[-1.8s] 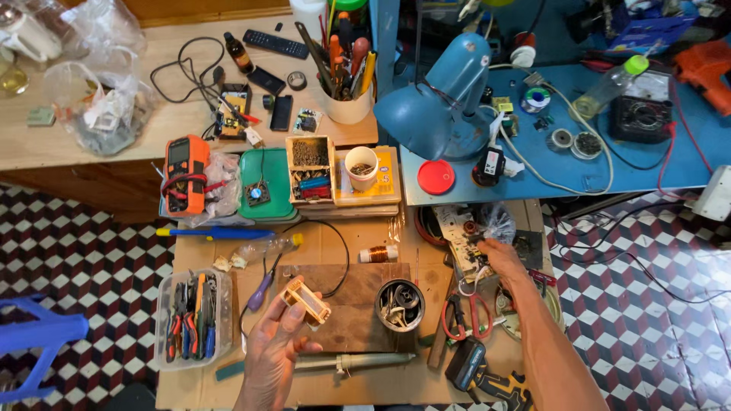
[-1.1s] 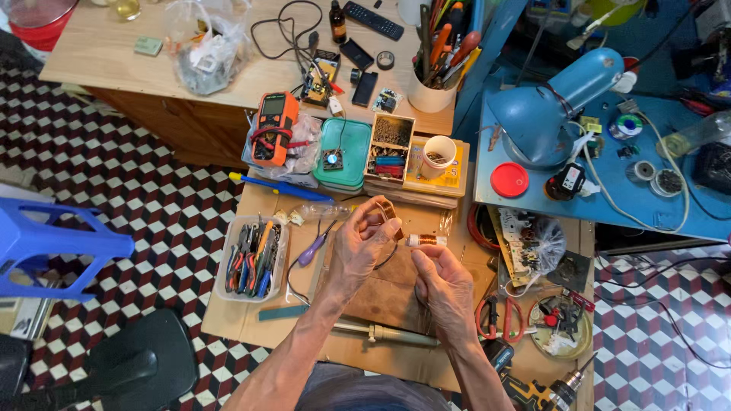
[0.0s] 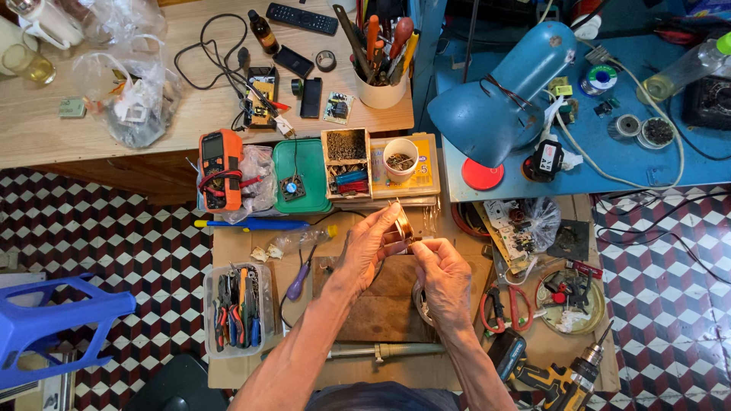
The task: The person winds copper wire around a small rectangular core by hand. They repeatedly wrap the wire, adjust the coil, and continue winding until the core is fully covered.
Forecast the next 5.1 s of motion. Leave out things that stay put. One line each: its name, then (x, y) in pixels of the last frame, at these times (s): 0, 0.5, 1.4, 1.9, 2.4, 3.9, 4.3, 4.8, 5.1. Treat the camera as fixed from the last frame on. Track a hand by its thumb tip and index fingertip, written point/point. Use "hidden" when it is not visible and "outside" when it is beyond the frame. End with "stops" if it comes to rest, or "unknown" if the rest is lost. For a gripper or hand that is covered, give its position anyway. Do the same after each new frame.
small rectangular bobbin core with copper wire winding: (402, 225) (397, 226) (396, 269) (396, 274) (391, 261) (406, 268) (402, 258) (398, 255) (392, 250)
left hand: (393, 209)/(401, 210) (385, 208)/(396, 217) (385, 271)/(399, 245) (390, 294)/(397, 262) (388, 283)/(389, 260) (407, 283)/(401, 260) (396, 255)/(393, 248) (383, 246)/(395, 250) (381, 243)/(386, 245)
right hand: (419, 246)/(414, 248) (417, 250)/(412, 252) (417, 242)/(414, 244) (415, 249)/(416, 250) (411, 282)/(416, 285) (421, 284)/(425, 289) (417, 289)/(416, 294) stops

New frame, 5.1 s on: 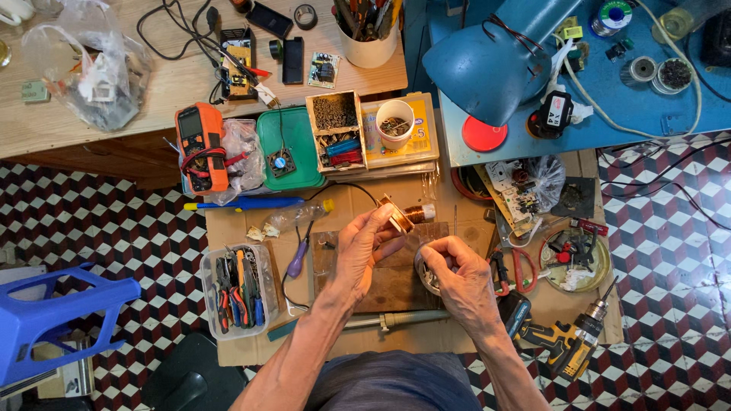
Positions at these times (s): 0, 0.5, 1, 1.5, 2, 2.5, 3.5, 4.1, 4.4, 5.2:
small rectangular bobbin core with copper wire winding: (396, 217) (404, 228) (398, 229) (392, 239) (403, 250) (401, 239) (406, 223) (404, 222) (404, 219) (408, 247)
left hand: (383, 211)/(389, 211) (384, 217)/(398, 218) (380, 219)/(400, 221) (375, 223)/(403, 227) (395, 242)/(407, 228) (400, 257)/(395, 224) (398, 217)/(396, 212) (387, 211)/(400, 215) (383, 206)/(398, 211) (407, 266)/(409, 232)
right hand: (426, 252)/(425, 256) (425, 246)/(423, 251) (424, 242)/(420, 248) (428, 229)/(428, 228) (429, 231)/(431, 229) (424, 248)/(430, 244) (420, 260)/(421, 263) (422, 252)/(422, 257) (425, 242)/(424, 245) (430, 221)/(433, 216)

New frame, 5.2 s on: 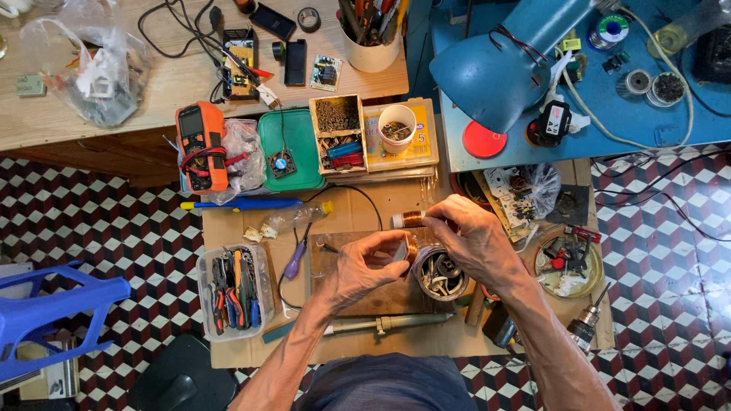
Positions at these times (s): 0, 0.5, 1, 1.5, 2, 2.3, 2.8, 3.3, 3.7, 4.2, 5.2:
small rectangular bobbin core with copper wire winding: (405, 250) (405, 248) (403, 243) (398, 237) (399, 233) (397, 232) (393, 238) (406, 265) (404, 249) (401, 248) (400, 238)
left hand: (405, 268)/(406, 235) (401, 268)/(403, 234) (400, 262)/(399, 229) (399, 244)/(393, 221) (390, 227)/(393, 218) (387, 224)/(393, 220) (376, 227)/(395, 232) (400, 264)/(405, 244) (405, 266)/(403, 237) (399, 265)/(395, 234) (402, 242)/(395, 224)
right hand: (428, 224)/(431, 219) (428, 235)/(433, 228) (428, 244)/(434, 240) (419, 266)/(422, 265) (416, 273)/(421, 273) (415, 273)/(420, 274) (412, 257)/(410, 258) (422, 232)/(420, 226) (423, 247)/(423, 238) (427, 247)/(432, 242) (422, 271)/(425, 268)

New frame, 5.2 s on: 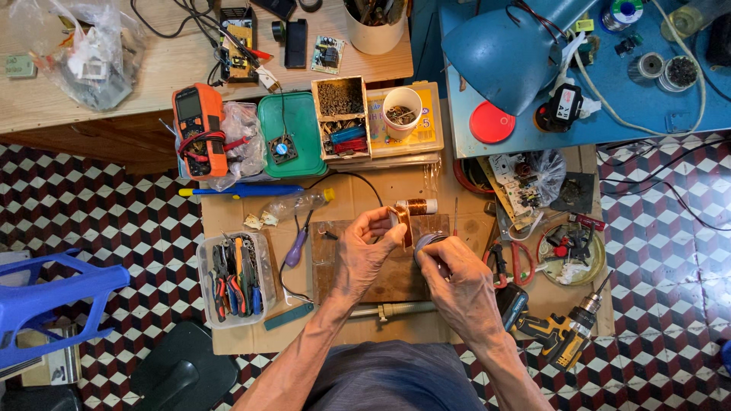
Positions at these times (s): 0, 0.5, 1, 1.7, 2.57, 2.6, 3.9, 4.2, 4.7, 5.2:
small rectangular bobbin core with copper wire winding: (401, 225) (401, 221) (400, 224) (403, 238) (402, 221) (402, 222) (400, 224) (399, 217) (394, 217) (383, 233)
left hand: (403, 229)/(395, 211) (388, 214)/(396, 213) (378, 209)/(399, 209) (402, 246)/(401, 215) (398, 218)/(392, 202) (398, 217)/(392, 202) (398, 219)/(393, 204) (393, 211)/(391, 200) (379, 205)/(394, 208) (368, 218)/(391, 222)
right hand: (423, 257)/(427, 255) (421, 261)/(424, 261) (420, 248)/(420, 247) (419, 227)/(424, 221) (424, 268)/(426, 269) (424, 267)/(426, 269) (421, 262)/(423, 260) (414, 274)/(416, 274) (416, 265)/(416, 266) (415, 228)/(412, 222)

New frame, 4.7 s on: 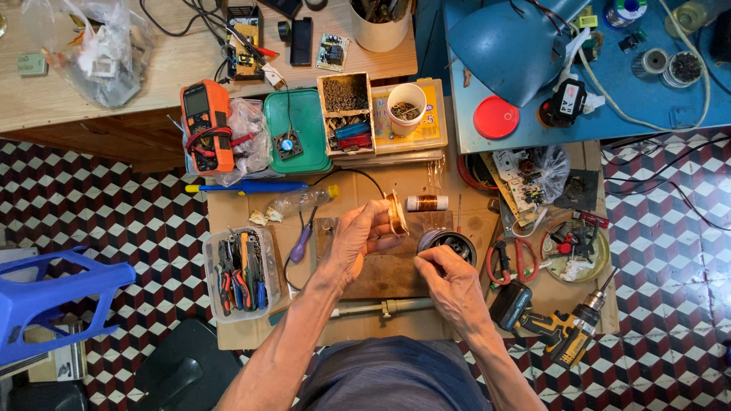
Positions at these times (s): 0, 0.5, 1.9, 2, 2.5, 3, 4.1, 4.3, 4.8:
small rectangular bobbin core with copper wire winding: (396, 215) (386, 230) (405, 253) (404, 253) (400, 240) (399, 241) (399, 194) (402, 181) (406, 179)
left hand: (381, 202)/(397, 206) (371, 215)/(394, 219) (410, 279)/(402, 244) (409, 278)/(402, 247) (400, 262)/(397, 232) (400, 263)/(394, 235) (403, 204)/(396, 176) (405, 193)/(399, 168) (406, 177)/(401, 164)
right hand: (419, 262)/(419, 263) (418, 225)/(415, 219) (435, 210)/(437, 203) (433, 221)/(437, 213) (422, 260)/(425, 251) (417, 270)/(418, 261) (422, 216)/(428, 212) (425, 206)/(431, 206) (425, 213)/(427, 214)

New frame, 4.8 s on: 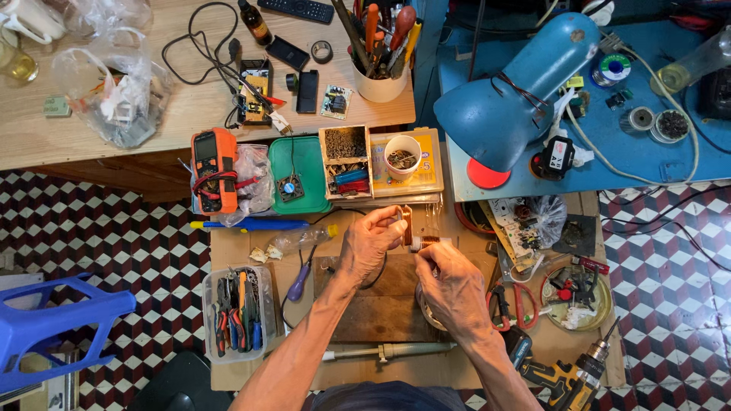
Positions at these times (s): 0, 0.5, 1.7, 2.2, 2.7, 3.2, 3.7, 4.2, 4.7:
small rectangular bobbin core with copper wire winding: (404, 225) (406, 223) (403, 234) (393, 260) (402, 281) (397, 267) (396, 262) (400, 256) (403, 253)
left hand: (404, 224)/(400, 209) (402, 217)/(399, 208) (387, 221)/(399, 226) (377, 247)/(400, 252) (400, 284)/(404, 259) (398, 284)/(388, 252) (399, 276)/(386, 246) (397, 252)/(391, 238) (393, 246)/(396, 245)
right hand: (420, 261)/(423, 261) (423, 272)/(425, 268) (423, 260)/(423, 261) (418, 248)/(415, 244) (424, 256)/(423, 250) (423, 281)/(427, 276) (421, 296)/(423, 291) stops

